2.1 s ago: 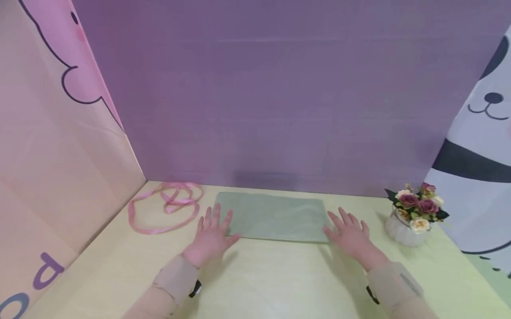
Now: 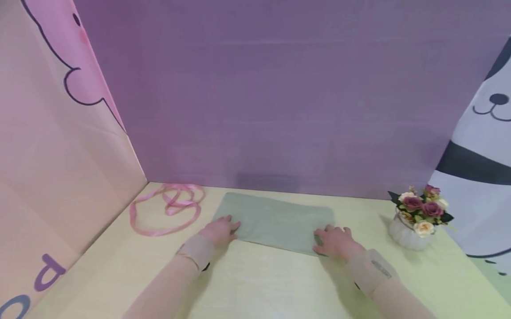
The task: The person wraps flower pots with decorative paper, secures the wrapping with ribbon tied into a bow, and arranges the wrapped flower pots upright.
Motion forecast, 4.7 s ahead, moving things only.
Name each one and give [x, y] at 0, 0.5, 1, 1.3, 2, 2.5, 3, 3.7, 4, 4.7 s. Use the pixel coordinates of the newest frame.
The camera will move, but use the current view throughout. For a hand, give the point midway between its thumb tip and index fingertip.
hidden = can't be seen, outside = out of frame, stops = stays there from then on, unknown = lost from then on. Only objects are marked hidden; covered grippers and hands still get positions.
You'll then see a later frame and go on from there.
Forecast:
green and peach wrapping paper: [276, 222] [282, 229] [286, 231] [288, 231] [297, 239] [301, 246] [305, 248] [315, 250] stops
left hand: [240, 230] [246, 225] [254, 221] [270, 242] [269, 237] [277, 240] [279, 243] [288, 245] stops
right hand: [315, 241] [318, 257] [318, 246] [317, 233] [319, 241] [321, 241] [329, 248] [339, 240] [346, 225] [346, 230]

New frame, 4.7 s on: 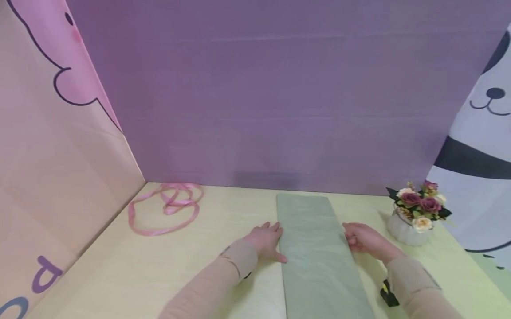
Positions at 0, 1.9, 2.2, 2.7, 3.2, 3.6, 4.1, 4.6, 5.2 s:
green and peach wrapping paper: [315, 248] [302, 252] [286, 251] [277, 249] [276, 250] [281, 250] stops
left hand: [287, 243] [275, 203] [258, 201] [230, 200] [232, 210] [248, 251] [246, 256] unknown
right hand: [345, 228] [292, 217] [273, 232] [269, 247] [268, 254] [269, 255] [324, 250] [329, 252] [334, 253]

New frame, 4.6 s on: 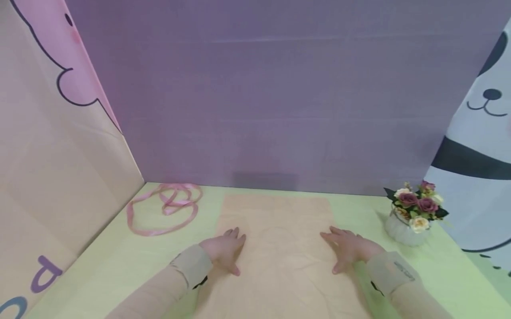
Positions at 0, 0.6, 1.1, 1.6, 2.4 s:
right hand: [328, 252] [332, 253] [332, 254] [334, 254] [386, 246]

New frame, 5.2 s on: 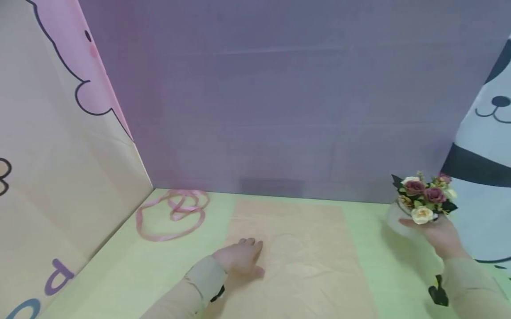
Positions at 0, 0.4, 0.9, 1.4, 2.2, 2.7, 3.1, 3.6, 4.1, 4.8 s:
white flower pot with roses: hidden [387, 201] [340, 216] [312, 231] [296, 228] [291, 226] stops
left hand: [265, 257] [277, 240] [293, 234] [301, 238] [289, 235] [283, 233] [281, 234] [281, 237] stops

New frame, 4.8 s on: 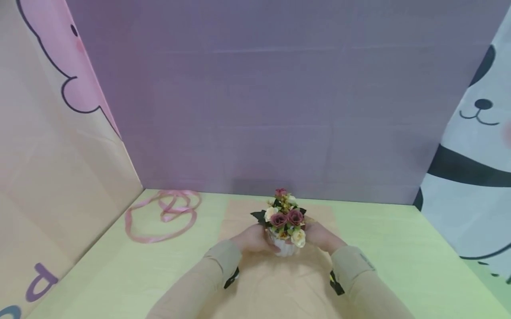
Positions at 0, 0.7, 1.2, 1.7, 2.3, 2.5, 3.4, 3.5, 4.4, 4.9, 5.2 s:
white flower pot with roses: [284, 227] [285, 226] [286, 226] [286, 228] [289, 228] [288, 228] [296, 227] [298, 228] [308, 233] [309, 238] [309, 238]
left hand: [278, 237] [277, 234] [278, 234] [279, 235] [280, 232] [281, 231] [286, 234] [287, 233] [295, 227] stops
right hand: [291, 227] [291, 224] [292, 228] [304, 213] [282, 229] [280, 228] [287, 223] [290, 223] [307, 232] [308, 235] [308, 236]

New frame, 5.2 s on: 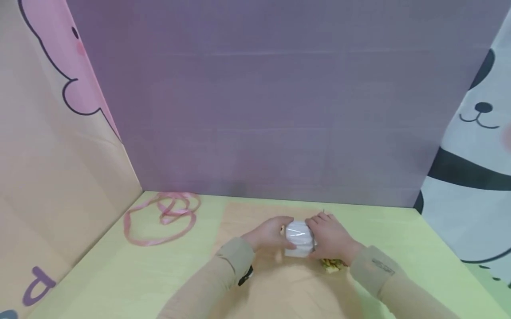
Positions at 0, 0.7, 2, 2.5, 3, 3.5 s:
left hand: [296, 232] [295, 233] [232, 218] [218, 220] [221, 224] [221, 228]

